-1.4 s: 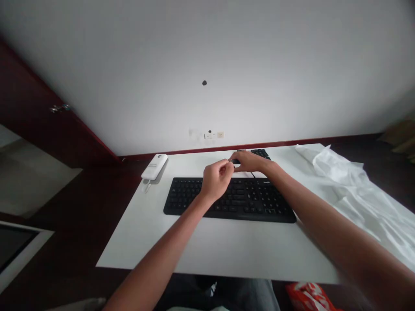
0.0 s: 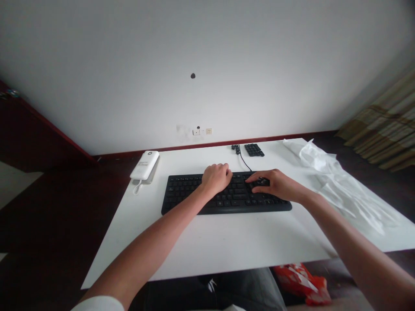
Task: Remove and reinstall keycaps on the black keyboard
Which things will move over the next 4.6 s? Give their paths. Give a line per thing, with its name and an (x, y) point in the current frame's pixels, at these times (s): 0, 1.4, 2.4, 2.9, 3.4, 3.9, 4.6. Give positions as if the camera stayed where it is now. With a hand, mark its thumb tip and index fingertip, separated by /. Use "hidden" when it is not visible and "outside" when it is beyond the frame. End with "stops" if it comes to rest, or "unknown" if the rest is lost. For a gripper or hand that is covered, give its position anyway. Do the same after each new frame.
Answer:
small black and metal keycap tool: (261, 181) (258, 184) (267, 165) (261, 169) stops
right hand: (253, 188)/(247, 183) (250, 191)/(245, 184) (249, 161)/(262, 175) (244, 167)/(256, 181) stops

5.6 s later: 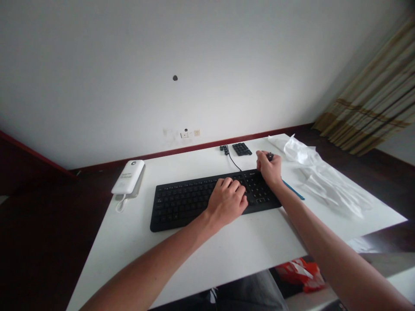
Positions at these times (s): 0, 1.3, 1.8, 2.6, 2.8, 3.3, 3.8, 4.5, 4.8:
small black and metal keycap tool: hidden (223, 145) (239, 155) (235, 161) (239, 159) (238, 162) (239, 162) (245, 161) (245, 171)
black keycap: hidden (221, 149) (232, 159) (230, 166) (229, 165) (230, 166) (230, 167) (235, 171) (237, 180)
black keycap: hidden (222, 151) (229, 157) (228, 163) stops
left hand: (246, 196)/(243, 195) (246, 198)/(243, 194) (263, 227)/(256, 225) stops

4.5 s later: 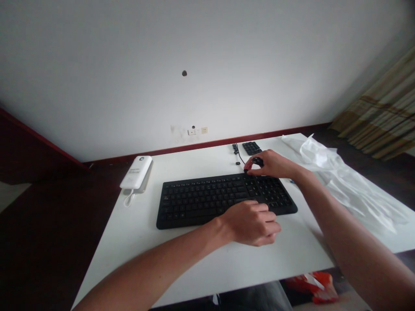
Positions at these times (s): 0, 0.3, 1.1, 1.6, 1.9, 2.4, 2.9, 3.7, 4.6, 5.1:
small black and metal keycap tool: (257, 162) (257, 172) (255, 173) (262, 155) (266, 156) (257, 163) (258, 160) (268, 153) (246, 161) (256, 164)
black keycap: (246, 171) (247, 181) (247, 181) (248, 182) hidden hidden hidden hidden hidden hidden
black keycap: (238, 163) (238, 163) (238, 163) (238, 163) (238, 163) (238, 163) (238, 163) (238, 163) (237, 163) (246, 170)
left hand: (276, 233)/(267, 230) (275, 231)/(267, 231) (275, 232)/(266, 231) (275, 232)/(267, 231) (275, 232)/(266, 230) (275, 232)/(266, 230) (275, 233)/(266, 230) (272, 225)/(271, 219) (271, 220)/(273, 197) (270, 219)/(275, 212)
right hand: (248, 171)/(245, 170) (250, 182)/(247, 182) (250, 183)/(246, 181) (247, 160)/(253, 165) (250, 153)/(264, 167) (240, 165)/(256, 177) (242, 162)/(258, 172) (248, 155)/(263, 164) (241, 163)/(236, 162) (249, 169)/(245, 169)

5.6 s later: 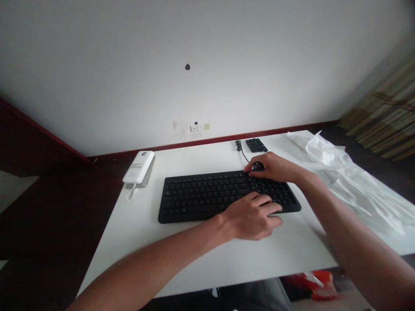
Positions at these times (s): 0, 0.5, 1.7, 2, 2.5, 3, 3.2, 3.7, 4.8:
small black and metal keycap tool: (257, 166) (257, 166) (263, 151) (260, 154) (257, 155) (258, 154) (258, 154) (258, 154) (282, 143)
left hand: (274, 225)/(274, 223) (273, 225)/(272, 223) (273, 224)/(271, 223) (274, 225)/(272, 223) (273, 224)/(272, 223) (274, 225)/(272, 223) (274, 225)/(272, 223) (274, 225)/(272, 223) (275, 214)/(270, 188)
right hand: (251, 173)/(245, 172) (250, 174)/(245, 173) (244, 150)/(258, 161) (242, 152)/(256, 163) (241, 154)/(255, 165) (241, 155)/(255, 164) (241, 155)/(255, 164) (242, 156)/(256, 164) (264, 139)/(275, 152)

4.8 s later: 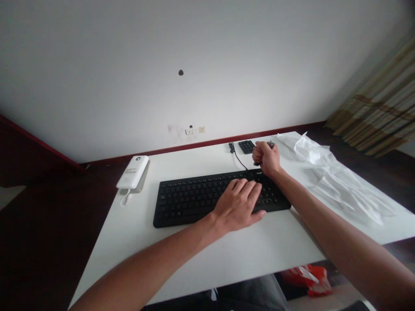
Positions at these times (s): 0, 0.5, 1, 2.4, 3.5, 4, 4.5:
small black and metal keycap tool: (270, 144) (267, 146) (252, 150) (239, 157) (246, 154) (263, 185) (262, 185)
black keycap: (231, 151) (231, 151) (231, 151) (230, 161) (237, 158) (252, 189) (251, 189)
left hand: (266, 212)/(261, 187) (262, 206)/(248, 178) (261, 206)/(250, 179) (261, 206)/(252, 183) (269, 228)/(265, 228) stops
right hand: (254, 141)/(265, 153) (254, 143)/(261, 154) (243, 148)/(241, 148) (232, 162)/(232, 161) (240, 159)/(235, 158) (258, 190)/(251, 187) (258, 189)/(251, 187)

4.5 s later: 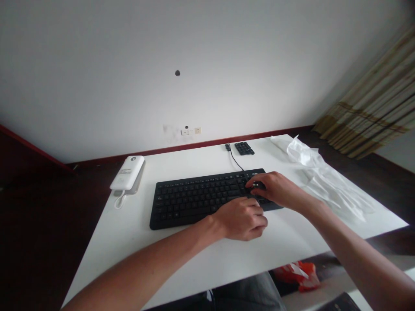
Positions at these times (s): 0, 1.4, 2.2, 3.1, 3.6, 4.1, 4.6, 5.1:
small black and metal keycap tool: (257, 185) (270, 173) (261, 174) (263, 172) (288, 165) (244, 149) (235, 152) (228, 158)
black keycap: hidden hidden hidden hidden hidden hidden (229, 152) (223, 162)
left hand: (264, 227)/(260, 226) (263, 226)/(260, 227) (265, 226)/(258, 227) (263, 227)/(257, 227) (262, 220)/(264, 209) (261, 218)/(261, 204) (259, 215)/(259, 204) (258, 215)/(260, 203)
right hand: (254, 189)/(247, 187) (253, 177)/(258, 180) (243, 169)/(255, 186) (245, 167)/(257, 183) (267, 159)/(277, 175) (237, 149)/(235, 148) (232, 153)/(230, 151) (226, 163)/(223, 162)

